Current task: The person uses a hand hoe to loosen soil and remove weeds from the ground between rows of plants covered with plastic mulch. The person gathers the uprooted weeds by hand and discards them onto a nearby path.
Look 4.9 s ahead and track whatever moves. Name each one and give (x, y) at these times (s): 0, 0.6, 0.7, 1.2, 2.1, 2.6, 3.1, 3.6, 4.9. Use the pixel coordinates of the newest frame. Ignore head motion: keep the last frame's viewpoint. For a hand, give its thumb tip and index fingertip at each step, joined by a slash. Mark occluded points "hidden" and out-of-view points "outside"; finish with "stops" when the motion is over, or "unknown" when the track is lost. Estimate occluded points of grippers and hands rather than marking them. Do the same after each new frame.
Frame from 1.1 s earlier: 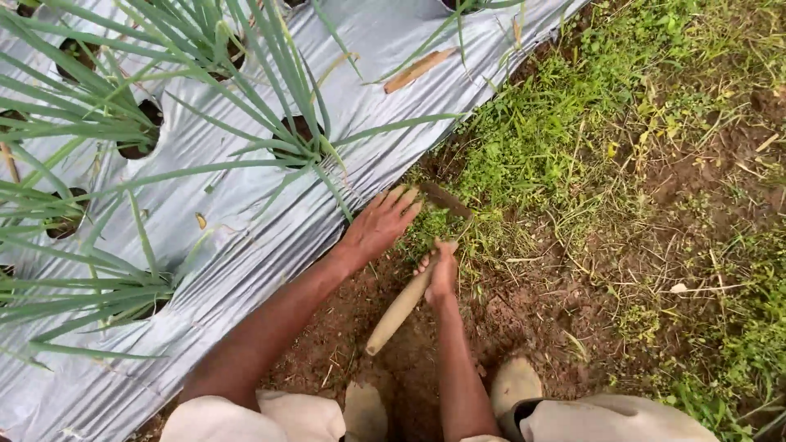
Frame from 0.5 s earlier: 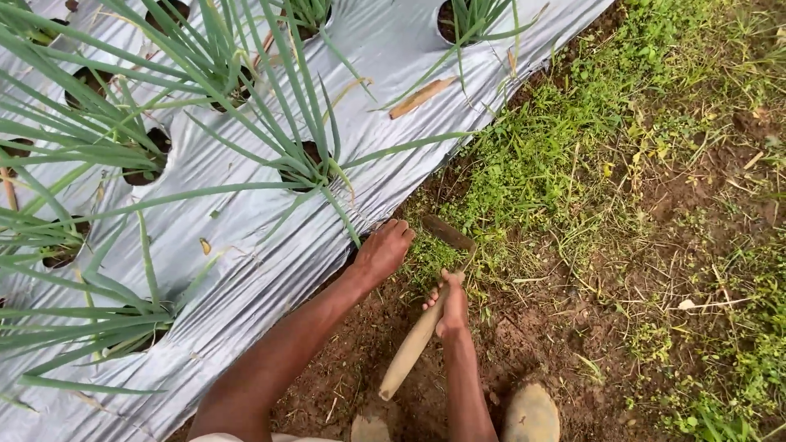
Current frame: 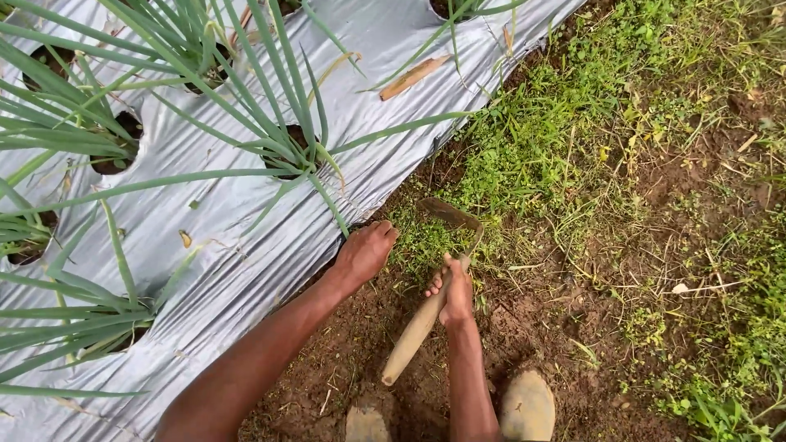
hand hoe with wooden handle: (442, 292) (419, 288) (426, 299) (430, 301) (438, 300) (434, 294) (423, 299) (426, 309) (441, 308)
left hand: (383, 239)/(391, 239) (387, 251)/(402, 238) (384, 247)/(399, 238) (384, 243)/(396, 236) (386, 239)/(394, 230) (386, 239)/(393, 227) (381, 242)/(391, 234) (384, 251)/(397, 239) (415, 249)/(427, 246)
right hand: (446, 255)/(442, 269) (427, 252)/(424, 265) (430, 255)/(426, 269) (449, 258)/(435, 272) (456, 262)/(445, 272) (444, 255)/(436, 265) (427, 264)/(423, 272) (423, 272)/(419, 279) (453, 283)/(448, 288)

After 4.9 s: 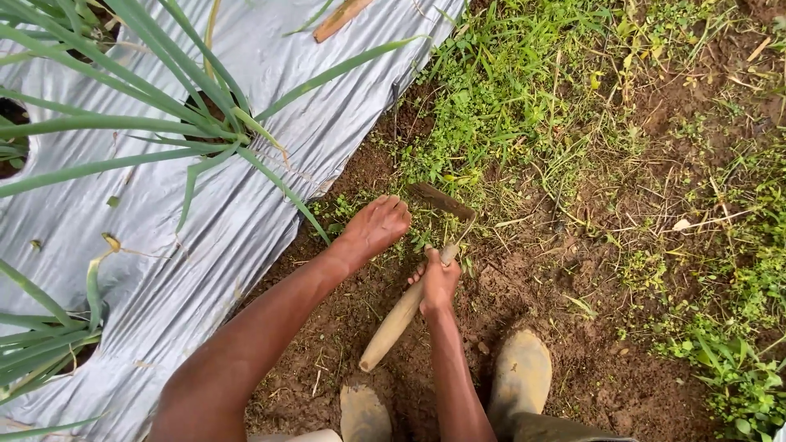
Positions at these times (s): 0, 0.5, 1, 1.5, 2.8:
hand hoe with wooden handle: (424, 280) (430, 281) (447, 282) (458, 279) (430, 284)
small wooden-handled knife: hidden hidden hidden (441, 183) (358, 202)
left hand: (388, 222)/(400, 217) (386, 224)/(397, 227) (375, 233)/(390, 222) (420, 213)/(436, 192) (358, 202)/(355, 228)
right hand: (435, 252)/(430, 257) (438, 249)/(433, 253) (455, 259)/(454, 262) (467, 252)/(467, 257) (438, 255)/(438, 264)

